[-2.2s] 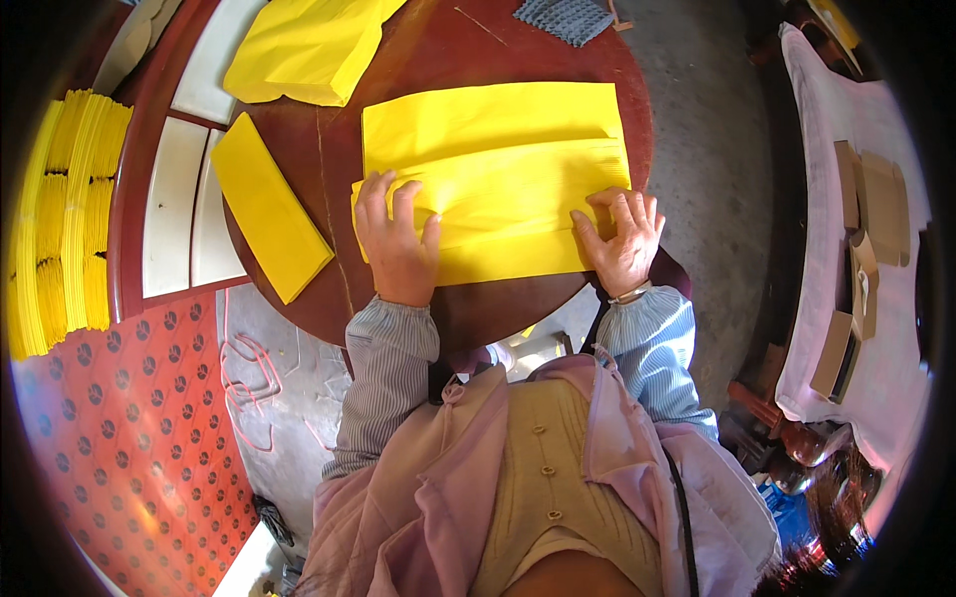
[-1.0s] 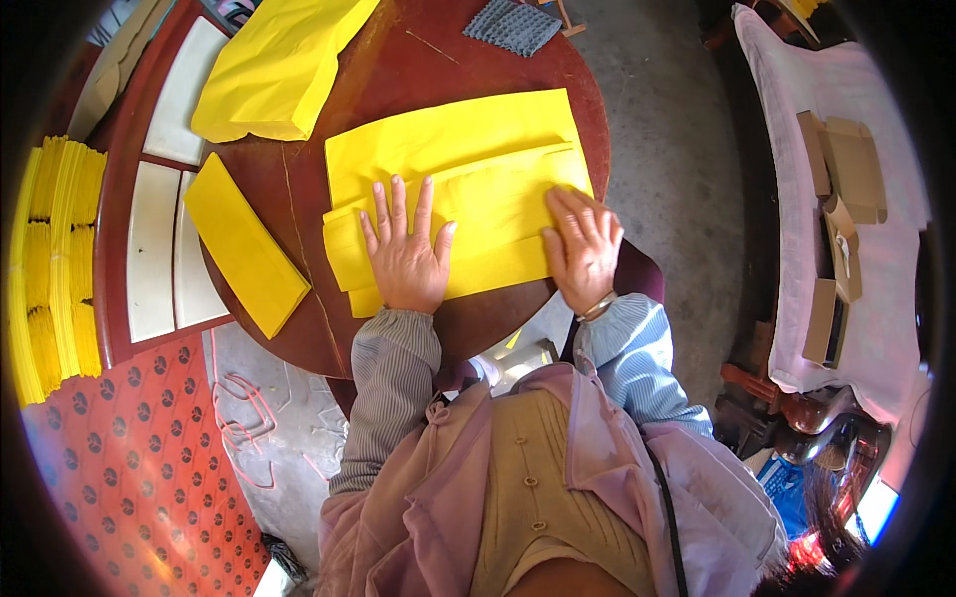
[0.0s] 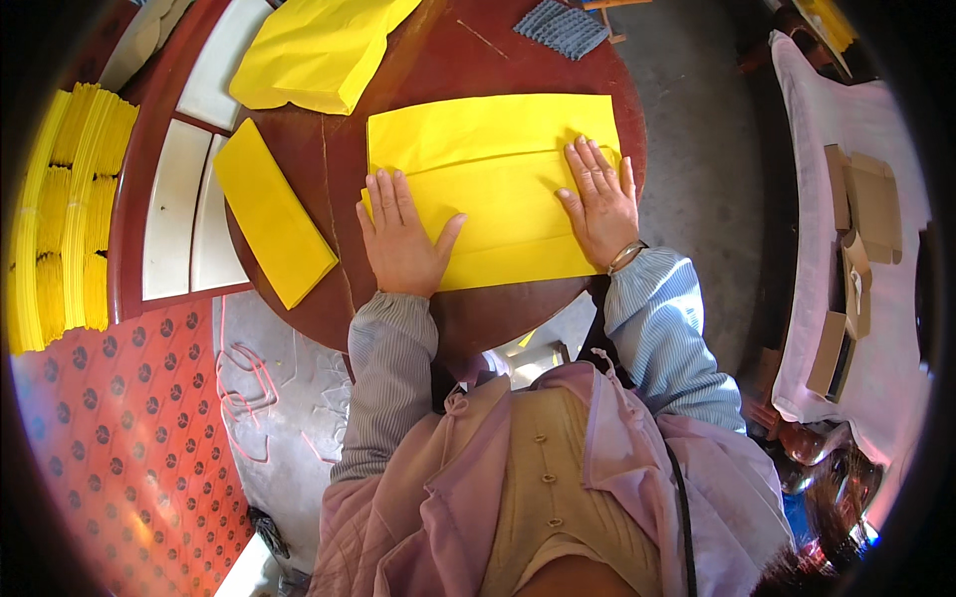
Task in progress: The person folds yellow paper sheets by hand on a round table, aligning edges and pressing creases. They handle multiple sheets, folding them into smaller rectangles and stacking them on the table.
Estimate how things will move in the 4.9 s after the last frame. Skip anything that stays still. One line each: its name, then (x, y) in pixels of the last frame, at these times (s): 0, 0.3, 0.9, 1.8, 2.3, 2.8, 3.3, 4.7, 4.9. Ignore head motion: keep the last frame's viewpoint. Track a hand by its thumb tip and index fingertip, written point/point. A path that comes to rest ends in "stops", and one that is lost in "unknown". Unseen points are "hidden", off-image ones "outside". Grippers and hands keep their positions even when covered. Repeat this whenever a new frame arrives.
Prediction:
folded yellow paper bundle: (493, 200) (493, 196) (489, 189) (472, 275) (448, 289) (270, 196) (295, 193) (291, 203) (285, 205)
left hand: (455, 214)/(399, 172) (456, 212)/(394, 170) (493, 267)/(502, 245) (439, 289)/(452, 272) (410, 306)/(420, 290) (244, 213)/(252, 201) (266, 213)/(267, 210) (321, 199)/(294, 166) (302, 196)/(280, 164)
right hand: (558, 190)/(569, 147) (559, 185)/(565, 149) (565, 149)/(572, 134) (510, 287)/(495, 268) (482, 307)/(468, 282) (288, 191)/(284, 182) (313, 177)/(319, 173) (276, 131)/(289, 131) (282, 132)/(287, 124)

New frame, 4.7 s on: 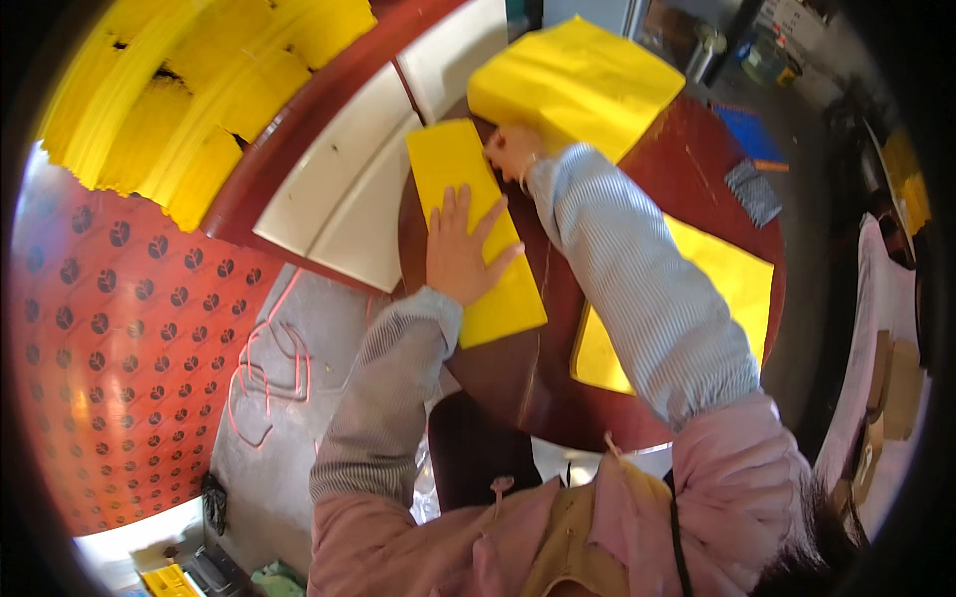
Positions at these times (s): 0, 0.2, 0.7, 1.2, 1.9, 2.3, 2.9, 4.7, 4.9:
stack of flat yellow paper sheets: (702, 291) (702, 291) (702, 291) (702, 291) (702, 291) (702, 291) (694, 320) (679, 301) (670, 296)
left hand: (514, 247)/(501, 199) (505, 234)/(493, 189) outside unknown
right hand: (478, 150)/(487, 157) (499, 157)/(500, 151) (607, 478)/(593, 468) (616, 504)/(606, 492) (614, 498)/(608, 490) (597, 508)/(594, 489) (702, 436)/(707, 422) (735, 385)/(742, 382) (726, 403)/(733, 392)

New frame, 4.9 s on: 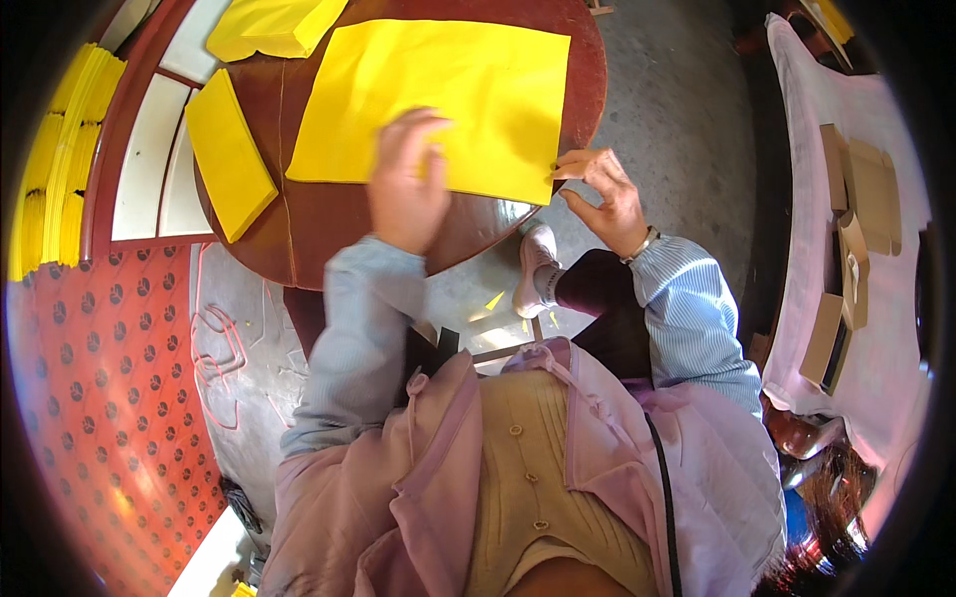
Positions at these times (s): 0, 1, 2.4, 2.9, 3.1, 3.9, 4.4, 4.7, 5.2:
left hand: (434, 146)/(446, 125) (503, 195)/(507, 179) (492, 182)/(486, 173) (496, 188)/(489, 176) (495, 183)/(487, 173) (495, 182)/(487, 173) (493, 190)/(491, 177) stops
right hand: (566, 194)/(559, 175) (540, 193)/(539, 179) (528, 192)/(525, 180) stops

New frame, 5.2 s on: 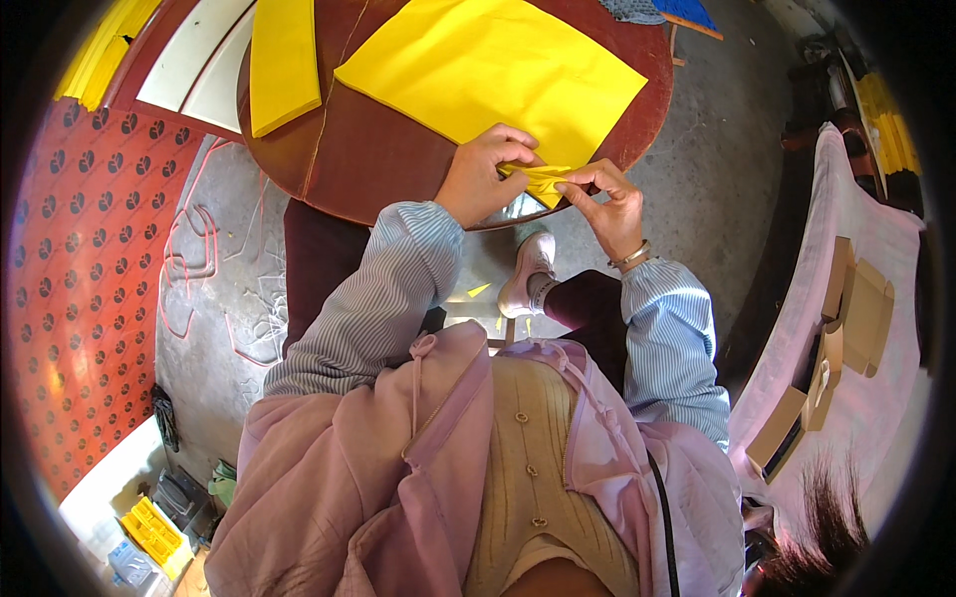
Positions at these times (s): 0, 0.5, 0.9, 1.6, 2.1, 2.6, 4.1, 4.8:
right hand: (560, 189)/(566, 180) (561, 190)/(565, 177) (561, 187)/(567, 179) (562, 189)/(566, 179) (561, 189)/(566, 175) (561, 188)/(567, 180) (560, 188)/(565, 180) (633, 45)/(635, 35)

